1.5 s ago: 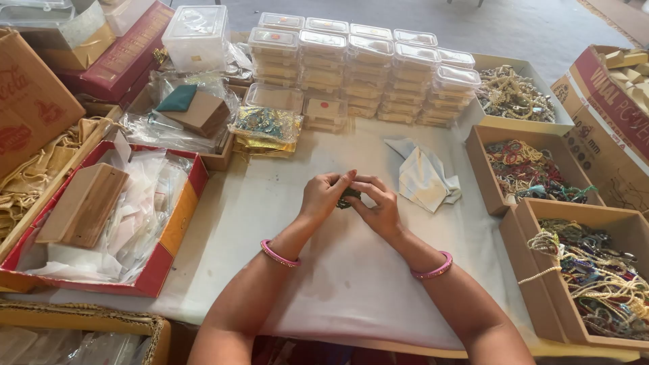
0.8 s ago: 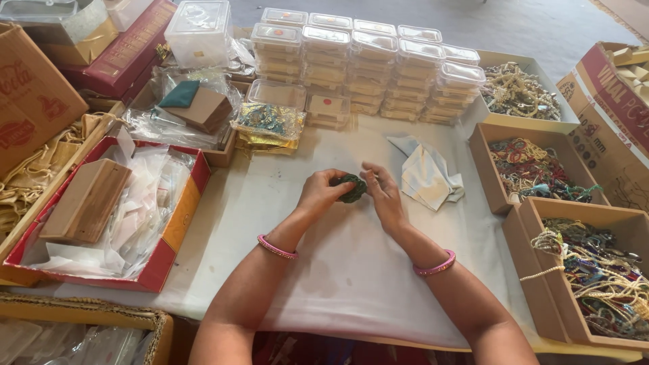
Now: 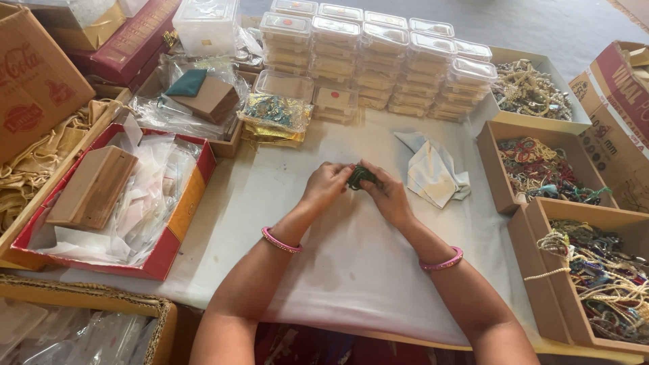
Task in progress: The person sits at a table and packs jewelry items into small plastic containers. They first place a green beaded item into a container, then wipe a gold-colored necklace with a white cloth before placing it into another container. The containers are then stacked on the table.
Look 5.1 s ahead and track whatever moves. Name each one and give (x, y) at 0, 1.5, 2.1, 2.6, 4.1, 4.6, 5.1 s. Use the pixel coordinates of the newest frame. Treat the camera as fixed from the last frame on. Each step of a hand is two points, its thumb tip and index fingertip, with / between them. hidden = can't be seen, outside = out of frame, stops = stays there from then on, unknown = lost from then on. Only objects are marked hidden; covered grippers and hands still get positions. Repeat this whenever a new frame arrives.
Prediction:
green bead necklace: (361, 177) (353, 181) (348, 186) (349, 187) (358, 183) (362, 179) (364, 182)
small clear plastic bag: hidden hidden hidden hidden (303, 157) (290, 175) (303, 172)
left hand: (350, 166)/(352, 168) (195, 103)/(203, 99) (176, 108)/(181, 113) (177, 115)/(179, 112) (293, 131)/(285, 125) (322, 191)/(319, 185) (325, 188)/(333, 182)
right hand: (363, 183)/(362, 161) (357, 180)/(353, 168) (355, 185)/(349, 173) (355, 185)/(349, 174) (363, 182)/(358, 171) (367, 177)/(365, 167) (369, 183)/(367, 170)

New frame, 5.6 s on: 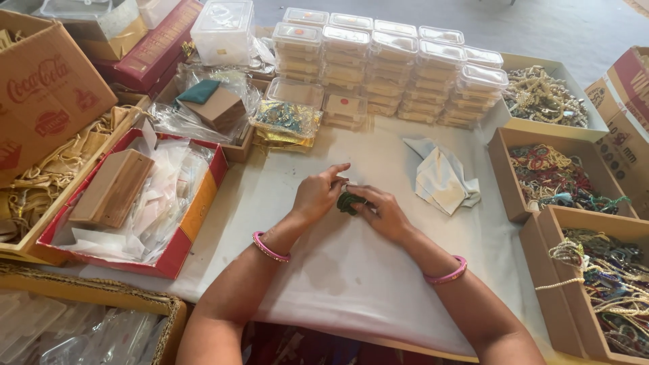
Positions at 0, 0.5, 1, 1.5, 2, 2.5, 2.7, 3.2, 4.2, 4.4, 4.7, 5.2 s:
green bead necklace: (350, 202) (348, 212) (347, 210) (351, 204) (353, 201) (352, 203) (351, 204) (348, 204) (341, 223) (341, 225) (362, 180) (346, 204)
left hand: (341, 181)/(347, 165) (340, 216)/(353, 180) (333, 212)/(344, 181) (340, 182)/(342, 168) (342, 179)/(345, 165) (339, 185)/(344, 170) (335, 186)/(340, 158) (339, 185)/(340, 155) (341, 204)/(353, 179) (346, 202)/(352, 177) (357, 206)/(355, 183) (361, 209)/(363, 182)
right hand: (357, 206)/(348, 188) (356, 215)/(345, 201) (354, 213)/(344, 199) (358, 207)/(350, 193) (361, 205)/(353, 190) (359, 205)/(351, 191) (359, 206)/(351, 192) (358, 208)/(348, 194) (352, 226)/(340, 215) (352, 228)/(341, 216) (371, 183)/(366, 166) (356, 211)/(345, 196)

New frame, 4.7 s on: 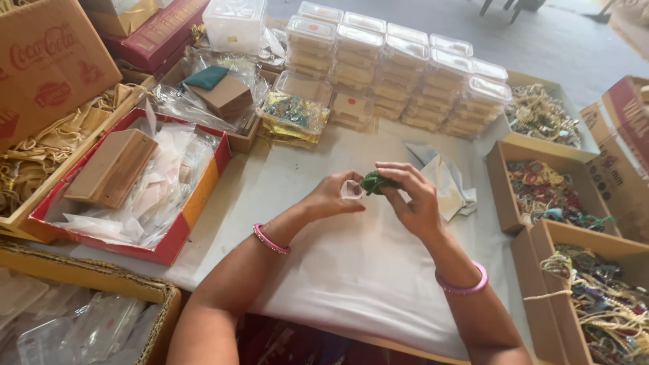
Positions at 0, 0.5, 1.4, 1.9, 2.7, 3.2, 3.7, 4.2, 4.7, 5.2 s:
green bead necklace: (374, 182) (356, 204) (357, 200) (361, 205) (370, 200) (362, 205) (363, 208) (370, 185) (373, 193) (378, 192)
small clear plastic bag: (351, 190) (352, 198) (353, 200) (355, 205) (359, 198) (357, 201) (359, 204) (365, 185) (372, 190) (377, 186)
left hand: (363, 208)/(362, 185) (367, 211)/(371, 185) (366, 208)/(368, 182) (366, 210)/(367, 153) (365, 207)/(369, 156) (366, 214)/(379, 173) (369, 218)/(381, 166) (367, 200)/(370, 170) (371, 201)/(379, 173) (367, 192)/(367, 179)
right hand: (382, 186)/(379, 169) (365, 212)/(356, 196) (364, 209)/(357, 181) (367, 201)/(362, 189) (369, 199)/(371, 187) (365, 207)/(363, 192) (365, 205)/(363, 194) (391, 180)/(386, 178) (389, 186)/(379, 178) (387, 189)/(385, 179)

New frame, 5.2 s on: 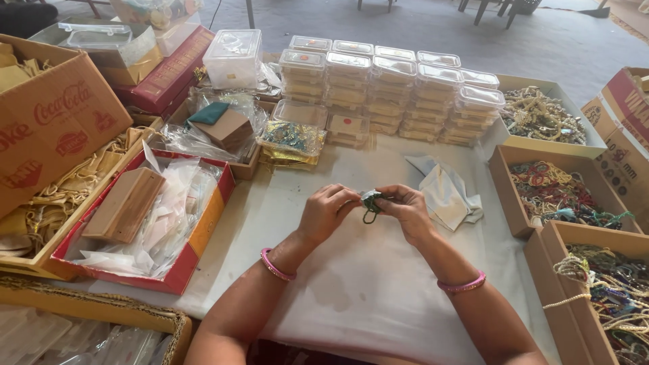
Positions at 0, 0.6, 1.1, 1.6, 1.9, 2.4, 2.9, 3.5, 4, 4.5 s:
green bead necklace: (371, 204) (367, 211) (363, 211) (351, 205) (352, 209) (356, 217) (351, 209) (357, 203) (356, 197) (335, 219)
small clear plastic bag: (369, 199) (366, 208) (363, 210) (352, 203) (353, 206) (357, 207) (355, 205) (359, 200) (359, 196) (335, 219)
left hand: (359, 205)/(358, 192) (359, 206)/(359, 202) (356, 201)/(355, 198) (346, 188)/(345, 186) (352, 194)/(352, 191) (359, 200)/(354, 182) (361, 223)/(356, 189) (363, 210)/(354, 178) (357, 205)/(353, 186) (316, 188)/(323, 185)
right hand: (380, 200)/(378, 191) (371, 207)/(368, 199) (368, 208)/(365, 203) (370, 204)/(369, 191) (361, 209)/(371, 198) (369, 201)/(368, 197) (364, 209)/(360, 191) (371, 199)/(372, 196) (370, 200)/(371, 194) (339, 249)/(336, 205)

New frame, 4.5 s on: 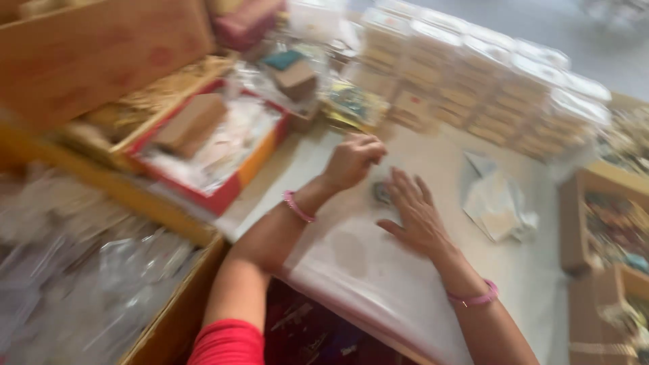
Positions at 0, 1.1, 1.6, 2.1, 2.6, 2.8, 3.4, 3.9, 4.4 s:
green bead necklace: (382, 192) (386, 197) (388, 196) (389, 197) (389, 198) (388, 196) (392, 196) (429, 187) (397, 190)
small clear plastic bag: (382, 192) (386, 199) (387, 198) (388, 199) (388, 201) (388, 199) (392, 196) (428, 187) (396, 191)
beige drawstring pouch: hidden hidden hidden hidden (132, 134) (136, 128) (371, 166) (400, 153) (390, 144)
left hand: (372, 156)/(380, 155) (116, 126)/(130, 114) (118, 140)/(113, 135) (105, 121)/(105, 119) (153, 111)/(134, 108) (142, 97)/(128, 101) (358, 142)/(366, 140) (410, 194)/(400, 178) (398, 184)/(396, 178)
right hand: (378, 221)/(387, 178) (388, 219)/(387, 192) (388, 219)/(388, 190) (388, 220)/(388, 192) (388, 221)/(388, 193) (388, 220)/(389, 191) (399, 213)/(393, 193) (423, 197)/(431, 176) (403, 210)/(397, 196)

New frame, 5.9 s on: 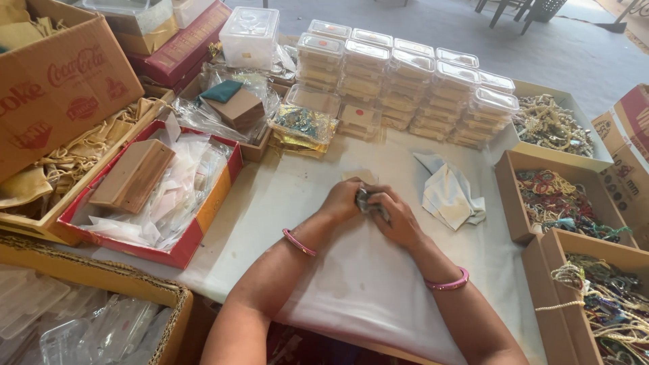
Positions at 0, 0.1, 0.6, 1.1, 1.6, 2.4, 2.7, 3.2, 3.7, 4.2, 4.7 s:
green bead necklace: (365, 201) (367, 200) (368, 200) (379, 197) (374, 197) (380, 192) (382, 200) (387, 197) (383, 202) (381, 201) hidden
small clear plastic bag: (365, 201) (367, 200) (368, 200) (379, 197) (374, 197) (380, 190) (382, 200) (387, 197) (383, 202) (381, 201) hidden
beige drawstring pouch: (359, 177) (359, 177) (359, 177) (359, 177) (359, 177) (359, 177) (386, 173) (391, 169) (396, 172) (400, 169) (411, 170)
left hand: (370, 201)/(370, 193) (363, 200)/(368, 192) (367, 199)/(375, 187) (367, 195)/(380, 171) (365, 191)/(377, 170) (367, 186)/(369, 183) (370, 194)/(372, 185) (367, 187)/(371, 177) (370, 194)/(370, 180) (373, 199)/(370, 185) (373, 205)/(371, 195)
right hand: (373, 212)/(371, 199) (370, 212)/(369, 196) (371, 208)/(369, 195) (374, 199)/(382, 189) (373, 202)/(375, 178) (378, 200)/(393, 190) (380, 206)/(383, 184) (381, 199)/(385, 185) (379, 210)/(383, 188) (383, 202)/(385, 191) (382, 202)/(384, 195)

